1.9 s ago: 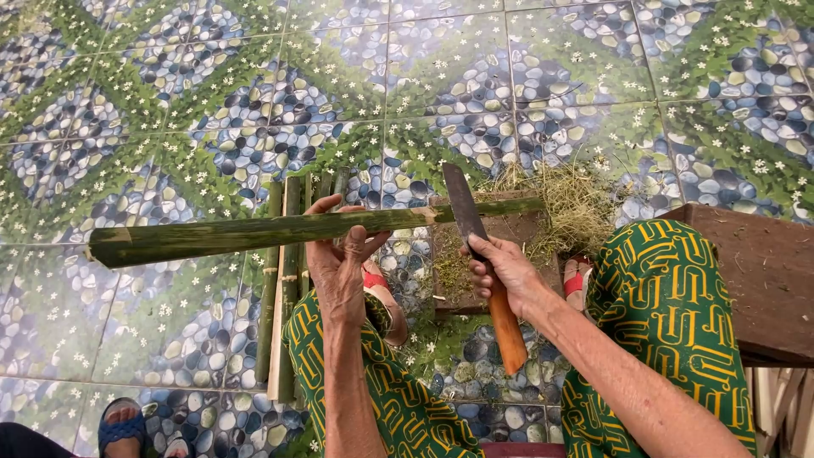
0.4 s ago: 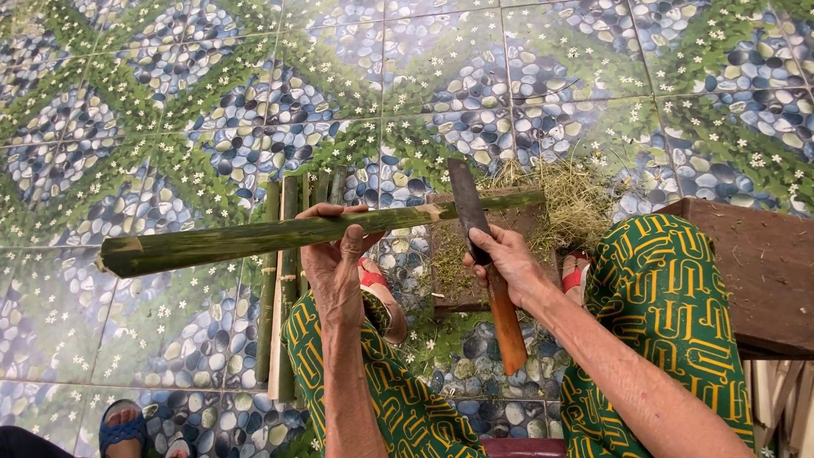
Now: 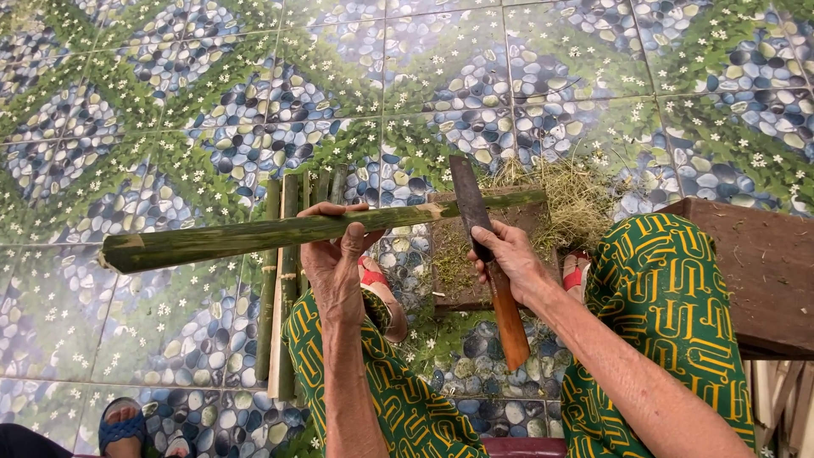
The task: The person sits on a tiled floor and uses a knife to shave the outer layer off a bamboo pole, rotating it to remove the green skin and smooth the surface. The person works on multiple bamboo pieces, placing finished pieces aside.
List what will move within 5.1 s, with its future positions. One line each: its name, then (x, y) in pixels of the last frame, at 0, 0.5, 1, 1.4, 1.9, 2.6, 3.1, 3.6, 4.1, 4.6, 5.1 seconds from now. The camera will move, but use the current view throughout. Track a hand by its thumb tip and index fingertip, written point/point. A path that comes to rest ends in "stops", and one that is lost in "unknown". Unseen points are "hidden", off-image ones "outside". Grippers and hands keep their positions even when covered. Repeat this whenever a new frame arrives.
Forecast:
knife with orange wooden handle: (488, 260) (489, 264) (498, 276) (498, 279) (494, 279) (495, 276) (492, 277) (491, 280) (488, 280) (485, 286) (508, 265)
right hand: (473, 229)/(477, 238) (474, 235)/(478, 243) (479, 245)/(486, 255) (475, 243)/(480, 252) (474, 242)/(476, 251) (480, 237)/(482, 243) (473, 239)/(475, 247) (470, 241)/(474, 251) (467, 242)/(474, 252) (462, 246)/(464, 256) (494, 231)/(497, 238)

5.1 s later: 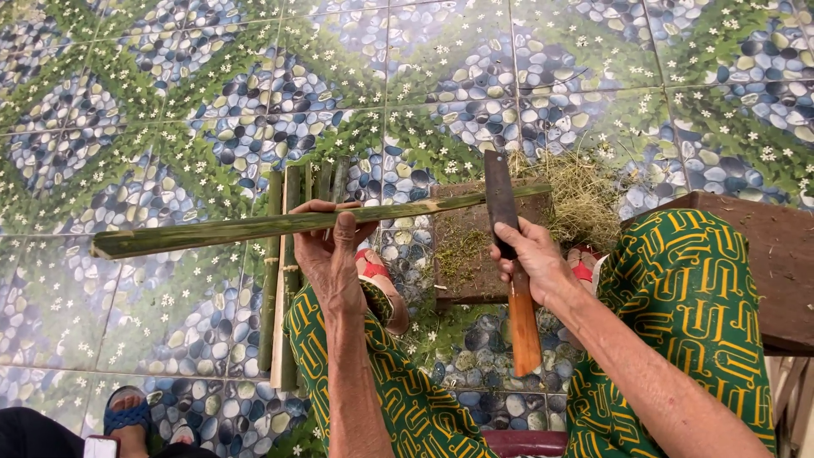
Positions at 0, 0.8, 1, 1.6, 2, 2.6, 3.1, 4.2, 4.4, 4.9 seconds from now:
knife with orange wooden handle: (511, 260) (491, 275) (477, 282) (515, 259) (517, 258) (474, 252) (477, 244) (545, 234) (557, 232) (545, 228)
left hand: (345, 210)/(330, 211) (333, 209)/(322, 216) (337, 208)/(325, 218) (339, 209)/(332, 218) (335, 211)/(333, 217) (331, 212)/(333, 212) (335, 212)/(340, 214) (344, 216)/(345, 216) (351, 217)/(351, 216) (352, 220)/(353, 216)
right hand: (498, 225)/(501, 232) (471, 240)/(471, 246) (454, 245)/(456, 255) (497, 227)/(496, 231) (501, 225)/(497, 226) (458, 253)/(454, 218) (466, 241)/(466, 212) (532, 221)/(532, 209) (541, 216)/(544, 209) (532, 215)/(531, 204)

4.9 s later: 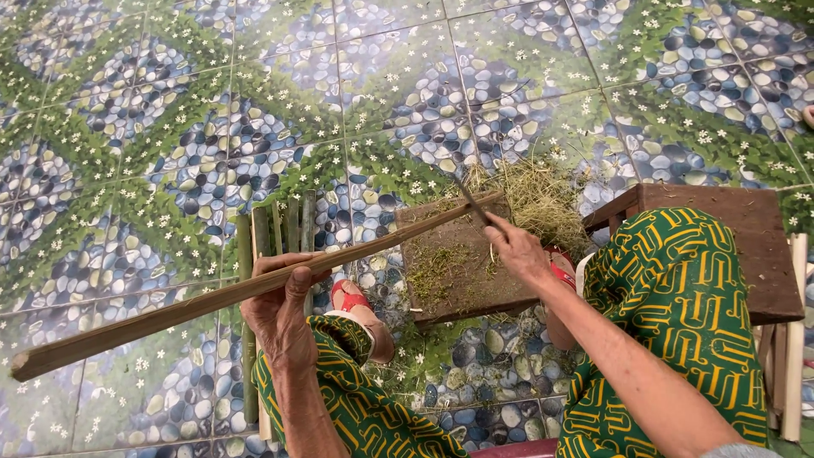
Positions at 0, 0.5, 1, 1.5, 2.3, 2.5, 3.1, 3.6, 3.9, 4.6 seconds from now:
long split bamboo strip: (275, 279) (273, 282) (271, 276) (263, 273) (263, 278) (273, 271) (274, 274) (271, 274) (274, 274) (292, 266)
knife with orange wooden handle: (504, 238) (524, 233) (518, 230) (497, 241) (514, 232) (503, 256) (509, 253) (522, 235) (522, 236) (489, 262)
left hand: (302, 264)/(304, 259) (305, 268)/(305, 263) (296, 266)/(298, 259) (277, 257)/(277, 258) (289, 256)/(282, 262) (284, 257)/(260, 255) (283, 261)/(263, 265) (281, 262)/(262, 266) (280, 264)/(255, 261) (294, 265)/(272, 246)
right hand: (488, 228)/(488, 217) (506, 221)/(508, 214) (508, 217)/(512, 207) (484, 231)/(489, 217) (500, 215)/(502, 210) (480, 236)/(483, 225) (492, 242)/(494, 231) (505, 225)/(510, 217) (510, 216)/(516, 211) (471, 235)/(461, 237)

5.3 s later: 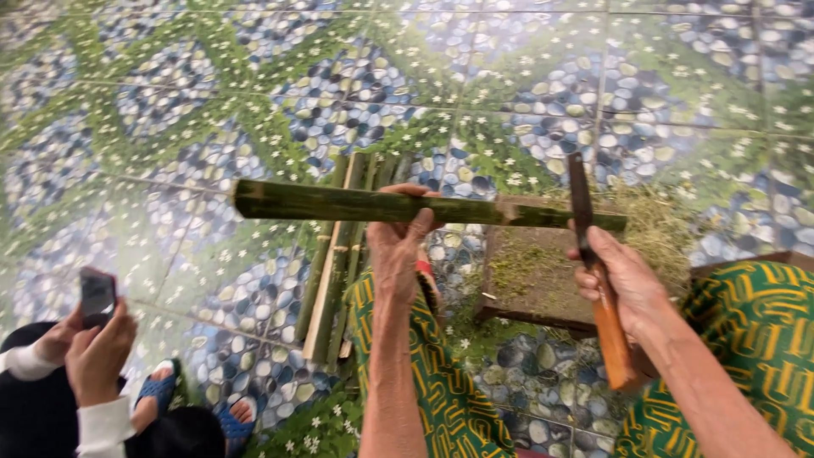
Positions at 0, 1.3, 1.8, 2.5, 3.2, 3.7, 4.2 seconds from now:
long split bamboo strip: (420, 209) (420, 213) (421, 214) (429, 209) (392, 211) stops
knife with orange wooden handle: (598, 270) (577, 282) (578, 284) (564, 290) (551, 269) (577, 274) (583, 270)
left hand: (430, 210)/(422, 193) (446, 212)/(438, 206) (445, 214)/(439, 207) (446, 205)/(437, 196) (412, 197)/(402, 195) (418, 199)/(408, 201) (419, 204)/(408, 204)
right hand: (586, 233)/(569, 228) (570, 243)/(561, 247) (568, 244)/(561, 249) (550, 249)/(541, 259) (540, 264)/(536, 234) (577, 268)/(568, 242) (580, 269)/(575, 248)

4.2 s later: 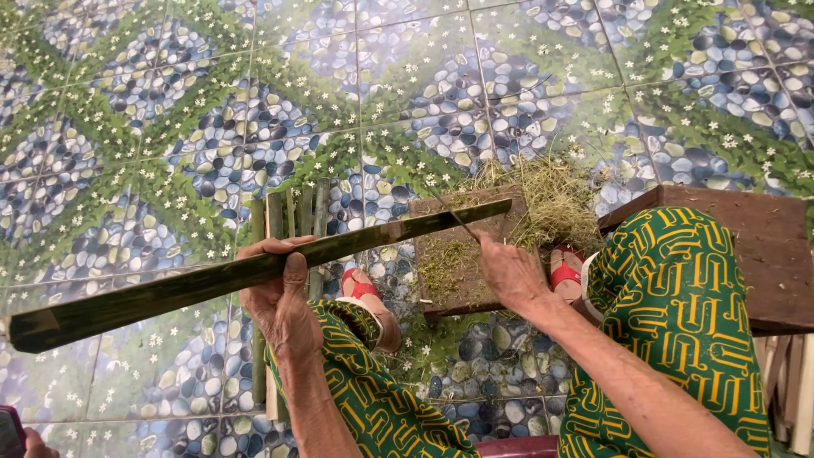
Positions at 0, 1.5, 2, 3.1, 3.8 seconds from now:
knife with orange wooden handle: (491, 254) (522, 232) (520, 222) (456, 278) (448, 278)
right hand: (487, 254)/(479, 236) (518, 243)/(520, 248) (516, 208)/(510, 237) (438, 272)/(437, 250) (435, 276)/(434, 244)

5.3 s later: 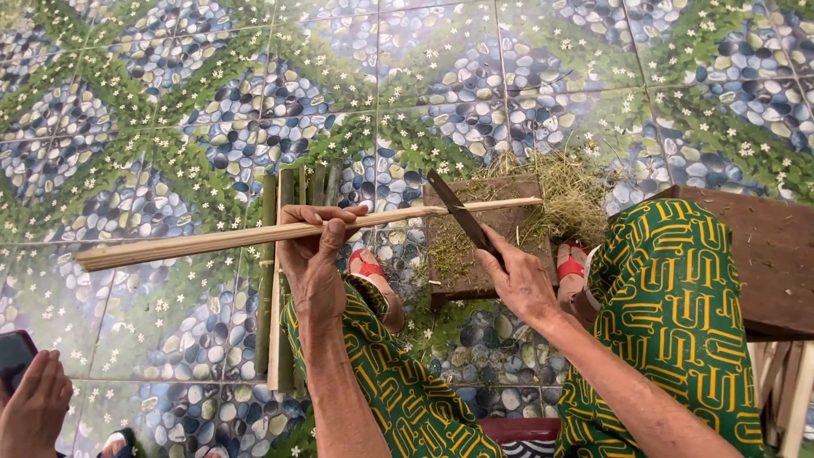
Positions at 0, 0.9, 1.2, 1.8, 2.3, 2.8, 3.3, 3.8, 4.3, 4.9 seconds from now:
long split bamboo strip: (309, 228) (298, 233) (306, 227) (326, 222) (312, 224) (310, 224) (308, 224) (305, 219) stops
knife with orange wooden handle: (491, 254) (560, 249) (556, 242) (541, 262) (528, 240) (539, 242) (546, 246) (539, 244) (515, 252) (503, 258)
left hand: (336, 214)/(319, 222) (337, 221)/(317, 226) (326, 216)/(311, 213) (330, 214)/(316, 212) (313, 217)/(299, 213) (313, 218)/(298, 213) (315, 219)/(298, 210) (314, 215)/(300, 207) (308, 213)/(297, 210) (318, 207)/(307, 208)
right hand: (479, 252)/(481, 227) (550, 236)/(558, 237) (559, 214)/(551, 219) (529, 224)/(528, 223) (516, 234)/(522, 230) (525, 237)/(529, 233) (534, 237)/(538, 237) (534, 219)/(527, 221) (509, 232)/(505, 232) (489, 232)/(484, 235)

